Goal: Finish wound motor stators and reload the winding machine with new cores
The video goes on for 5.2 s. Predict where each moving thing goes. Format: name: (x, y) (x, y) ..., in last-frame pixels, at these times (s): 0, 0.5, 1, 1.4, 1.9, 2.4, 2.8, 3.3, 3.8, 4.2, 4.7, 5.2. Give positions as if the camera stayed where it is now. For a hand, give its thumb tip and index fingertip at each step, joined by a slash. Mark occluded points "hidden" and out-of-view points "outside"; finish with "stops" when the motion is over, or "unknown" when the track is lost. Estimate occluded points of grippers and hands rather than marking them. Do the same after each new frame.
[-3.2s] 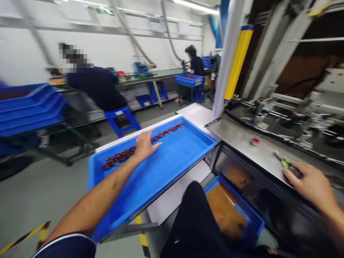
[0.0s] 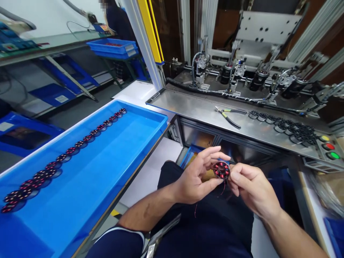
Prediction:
red-wound motor stator: (221, 170) (222, 168) (225, 178) (222, 177) (223, 181) (219, 176) (220, 179) (220, 181) (218, 178) (218, 178) (223, 184) (226, 180)
left hand: (223, 183)/(221, 149) (225, 183)/(227, 160) (227, 192)/(229, 168) (229, 189)/(230, 169) (230, 191)/(232, 172) (227, 190)/(225, 166) (227, 192)/(228, 168) (227, 197)/(226, 171) (225, 193)/(224, 168) (225, 189)/(223, 167) (231, 204)/(228, 176) (235, 201)/(229, 172)
right hand: (233, 171)/(236, 187) (228, 186)/(232, 197) (233, 185)/(237, 189) (233, 185)/(237, 184) (230, 185)/(237, 178) (232, 193)/(233, 183) (232, 183)/(232, 185) (234, 186)/(235, 177) (231, 183)/(233, 176) (231, 189)/(233, 194) (233, 202)/(232, 186) (239, 188)/(237, 189)

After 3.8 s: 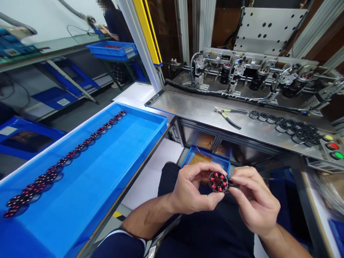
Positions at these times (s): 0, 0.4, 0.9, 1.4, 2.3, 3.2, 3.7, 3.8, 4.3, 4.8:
red-wound motor stator: (218, 182) (217, 181) (222, 189) (225, 185) (231, 178) (239, 195) (240, 182) (239, 184) (236, 181) (233, 184)
left hand: (225, 198)/(223, 172) (224, 194)/(222, 171) (230, 210)/(227, 180) (235, 207)/(227, 177) (218, 196)/(229, 179) (223, 215)/(214, 181) (240, 207)/(232, 182) (243, 209)/(230, 183) (241, 197)/(236, 172) (232, 200)/(236, 183)
right hand: (231, 187)/(232, 181) (231, 193)/(232, 199) (233, 208)/(231, 193) (239, 192)/(237, 195) (246, 184)/(246, 186) (253, 193)/(252, 199) (256, 189)/(257, 192) (255, 188)/(254, 194) (244, 178)/(240, 188) (244, 179)/(241, 189)

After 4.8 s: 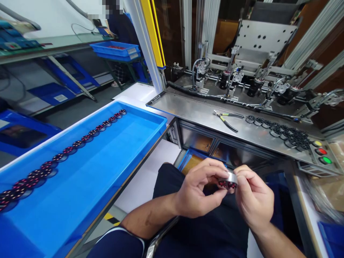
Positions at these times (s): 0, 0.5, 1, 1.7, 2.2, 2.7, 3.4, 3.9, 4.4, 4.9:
red-wound motor stator: (228, 181) (234, 185) (232, 175) (236, 174) (231, 173) (233, 177) (229, 164) (229, 175) (226, 174) (223, 177)
left hand: (226, 195)/(231, 178) (232, 189)/(232, 179) (228, 197)/(225, 174) (221, 179)/(218, 166) (234, 196)/(224, 162) (235, 194)/(232, 167) (228, 179)/(221, 161) (234, 197)/(229, 162) (230, 189)/(230, 165) (225, 186)/(231, 171)
right hand: (238, 177)/(236, 187) (246, 192)/(245, 188) (244, 183)/(243, 183) (257, 174)/(256, 180) (253, 171)/(251, 176) (253, 171)/(253, 177) (241, 180)/(228, 185) (227, 182)/(234, 168) (236, 184)/(237, 186) (257, 178)/(256, 179)

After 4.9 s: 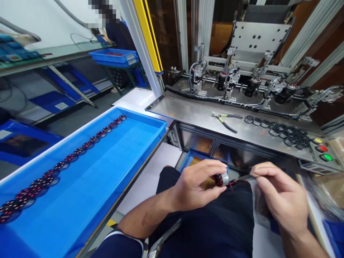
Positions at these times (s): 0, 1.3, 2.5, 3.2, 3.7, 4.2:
red-wound motor stator: (222, 178) (217, 179) (176, 162) (194, 161) (197, 168) (197, 168)
green and black cutting pliers: (224, 119) (224, 119) (222, 119) (224, 199) (214, 192) (216, 193)
left hand: (225, 188)/(230, 173) (217, 184)/(225, 173) (176, 160)/(179, 155) (198, 169)/(197, 153) (203, 176)/(203, 160) (199, 175)/(201, 161)
right hand: (256, 178)/(255, 179) (223, 191)/(227, 187) (222, 126)/(224, 118) (223, 212)/(219, 190) (215, 209)/(208, 184) (218, 206)/(212, 183)

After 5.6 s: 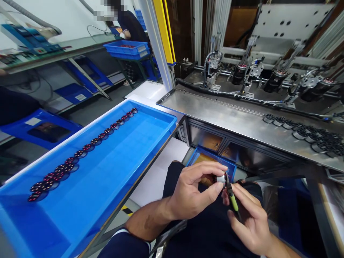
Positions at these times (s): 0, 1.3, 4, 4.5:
red-wound motor stator: (220, 180) (221, 178) (74, 157) hidden
green and black cutting pliers: (232, 196) (245, 212) hidden (213, 110)
left hand: (222, 187)/(225, 177) (217, 183)/(223, 175) (81, 152)/(77, 148) (81, 152)/(62, 144)
right hand: (231, 211)/(228, 186) (249, 242)/(237, 198) unknown

